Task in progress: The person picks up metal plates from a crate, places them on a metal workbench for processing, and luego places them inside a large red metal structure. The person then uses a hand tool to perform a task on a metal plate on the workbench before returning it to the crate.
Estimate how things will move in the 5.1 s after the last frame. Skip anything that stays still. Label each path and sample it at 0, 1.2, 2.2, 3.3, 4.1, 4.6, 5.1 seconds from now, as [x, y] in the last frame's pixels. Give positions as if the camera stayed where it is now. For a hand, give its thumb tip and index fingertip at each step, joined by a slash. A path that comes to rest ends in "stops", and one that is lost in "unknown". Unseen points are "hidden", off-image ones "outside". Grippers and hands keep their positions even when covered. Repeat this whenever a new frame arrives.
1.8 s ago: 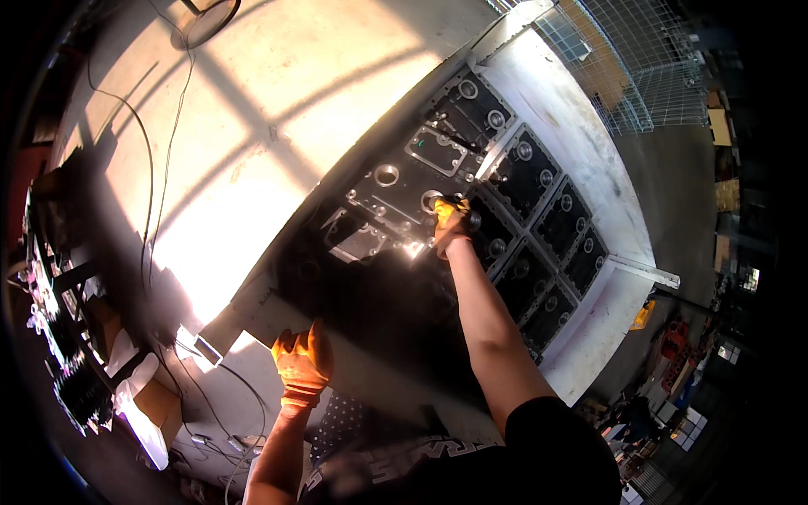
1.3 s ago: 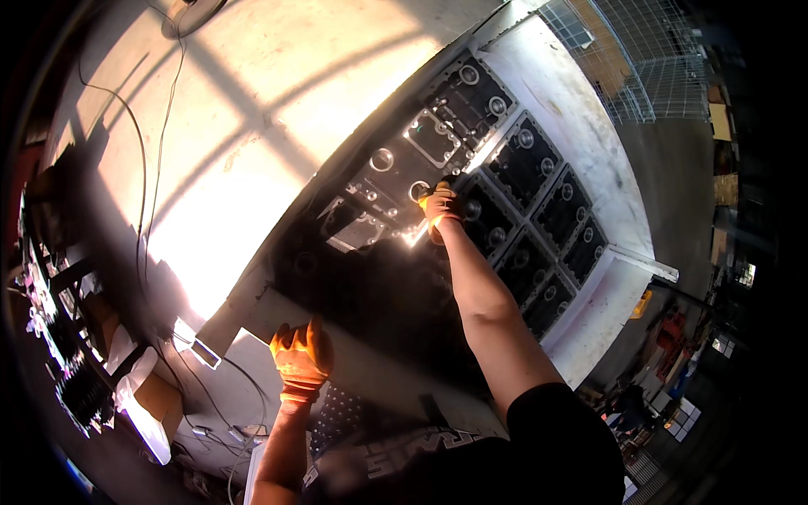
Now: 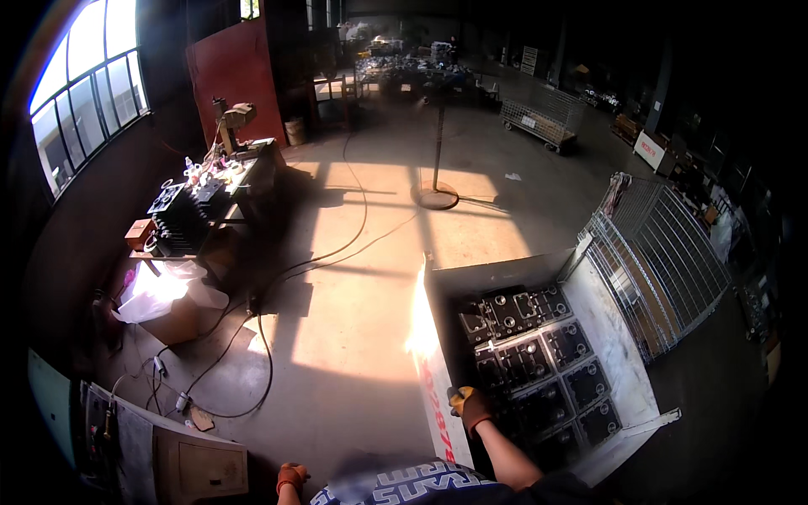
left hand: [301, 467]/[304, 468] outside outside unknown
right hand: [449, 401]/[451, 399] [282, 486]/[283, 481] outside unknown

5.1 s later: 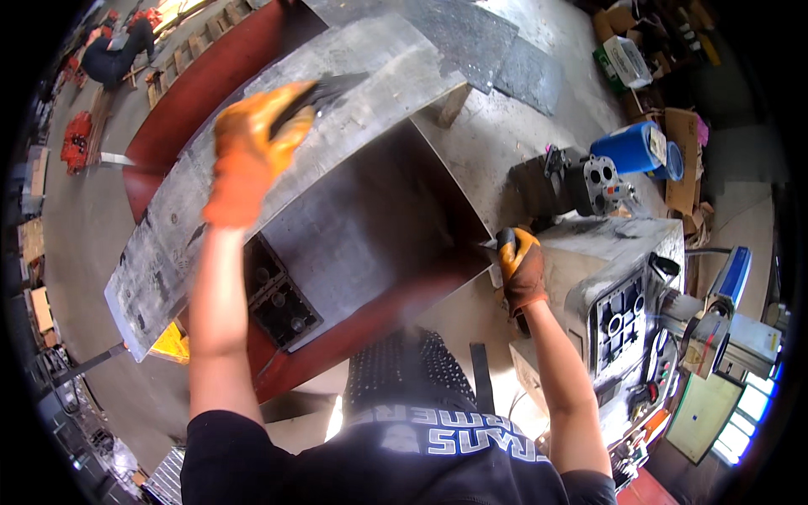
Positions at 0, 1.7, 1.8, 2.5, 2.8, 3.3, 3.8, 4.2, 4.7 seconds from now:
black ribbed metal plate with two rings: [316, 96] [323, 152] stops
black ribbed metal plate with two rings: [285, 314] [292, 316] [293, 315] [313, 290] [317, 288] [310, 298] [334, 167] [325, 120] [323, 137]
left hand: [305, 116]/[307, 87] [296, 302]/[286, 295] [297, 302]/[288, 293] [324, 280]/[320, 260] [319, 274]/[318, 256] [319, 300]/[319, 286] [292, 178]/[285, 175] [281, 125]/[300, 143] [311, 283]/[309, 286]
right hand: [507, 234]/[509, 238] [531, 247]/[529, 247] [531, 246]/[527, 247] [530, 238]/[524, 242] [531, 240]/[525, 245] [511, 253]/[516, 245] [508, 235]/[510, 240] [503, 237]/[504, 239] [500, 223]/[504, 221]

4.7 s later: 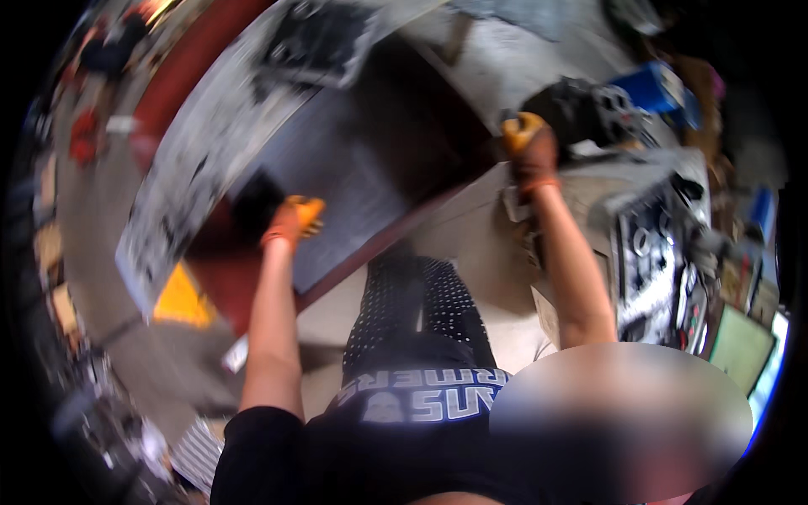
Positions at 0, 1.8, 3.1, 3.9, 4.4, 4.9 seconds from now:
black ribbed metal plate with two rings: [256, 202] [268, 214] [329, 40] [338, 38] stops
left hand: [317, 200]/[315, 206] [270, 226]/[263, 216] [295, 63]/[296, 84] [467, 248]/[466, 246] [616, 181]/[602, 170] [631, 181]/[610, 172]
right hand: [508, 118]/[513, 120] [566, 146]/[564, 130] [511, 121]/[514, 130] [526, 342]/[528, 335] [626, 297]/[621, 289] [625, 285]/[619, 282]

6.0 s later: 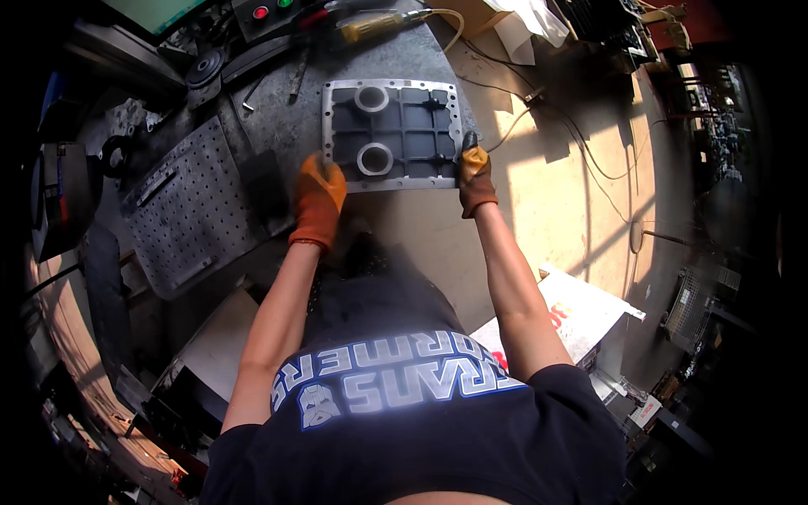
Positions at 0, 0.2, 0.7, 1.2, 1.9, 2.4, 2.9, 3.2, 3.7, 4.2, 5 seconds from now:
black ribbed metal plate with two rings: [390, 134] [394, 132] [395, 126] [394, 129] [391, 127] [389, 115] stops
black ribbed metal plate with two rings: [169, 426] [169, 426] [169, 426] [169, 426] [169, 426] [169, 426] [169, 426] [169, 426] [176, 408] [173, 415] [187, 409]
left hand: [329, 162]/[322, 157] [328, 180]/[323, 165] [365, 199]/[346, 143] [357, 194]/[345, 143] [369, 187]/[345, 144] [364, 200]/[354, 165] [218, 362]/[209, 357] [203, 421]/[200, 421] [187, 441]/[192, 440] [181, 444]/[187, 440] [148, 410]/[149, 410]
right hand: [465, 146]/[463, 154] [468, 148]/[465, 157] [405, 180]/[464, 161] [478, 180]/[505, 169] [405, 213]/[413, 182] [389, 215]/[382, 192] [262, 290]/[263, 284] [176, 382]/[172, 387] [179, 400]/[179, 394] [167, 397]/[170, 390] [211, 405]/[212, 412]

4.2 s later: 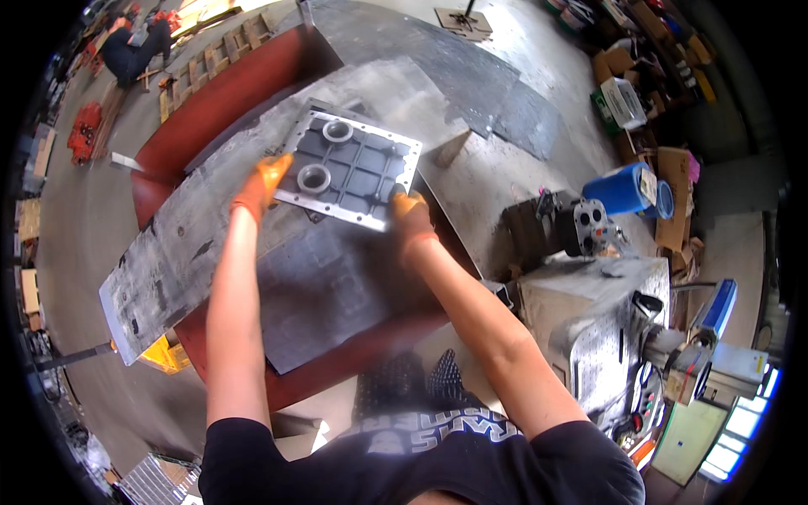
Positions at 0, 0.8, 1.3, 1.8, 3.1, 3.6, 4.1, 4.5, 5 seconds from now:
black ribbed metal plate with two rings: [348, 169] [432, 287] [571, 301] [596, 351] stops
left hand: [289, 155]/[286, 161] [458, 211]/[442, 195] [548, 283]/[527, 253] [580, 316]/[580, 310] [578, 316]/[575, 306] [574, 311]/[575, 303] stops
right hand: [397, 190]/[397, 191] [410, 310]/[401, 311] [563, 340]/[545, 329] [592, 387]/[587, 383] [584, 386]/[580, 390] stops

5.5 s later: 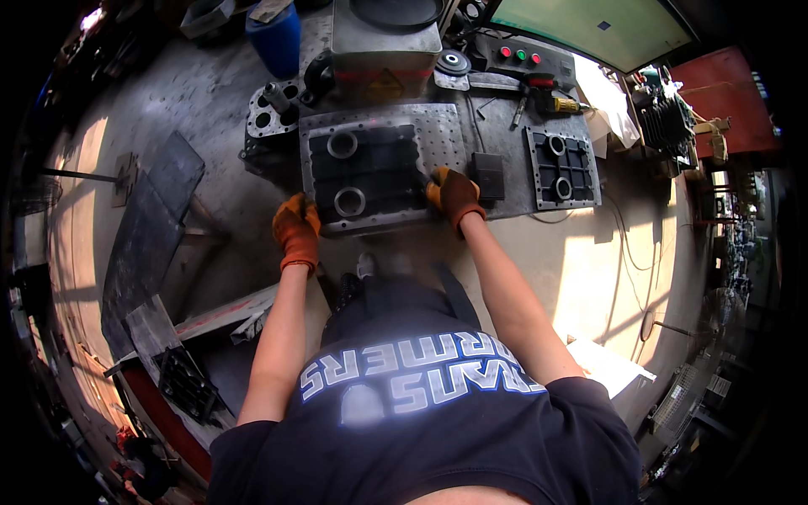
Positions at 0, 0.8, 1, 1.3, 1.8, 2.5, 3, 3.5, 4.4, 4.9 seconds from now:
yellow and red angle grinder: [555, 101] [555, 101] [555, 101] [555, 101] [554, 102] [548, 106] [618, 141] [646, 172] [619, 154] [619, 139]
left hand: [308, 204]/[301, 196] [305, 221]/[299, 203] [414, 235]/[415, 219] [511, 262]/[513, 252] [512, 250]/[511, 240] [532, 246]/[525, 237] [638, 172]/[626, 163] [650, 182]/[637, 184] [591, 202]/[587, 178] [585, 200]/[581, 187]
right hand: [427, 186]/[436, 179] [480, 215]/[481, 206] [497, 227]/[501, 212] [581, 205]/[583, 192] [556, 113]/[555, 99] [551, 118]/[550, 101] [623, 156]/[613, 149] [645, 192]/[637, 182] [622, 169]/[615, 161] [615, 148]/[611, 146]

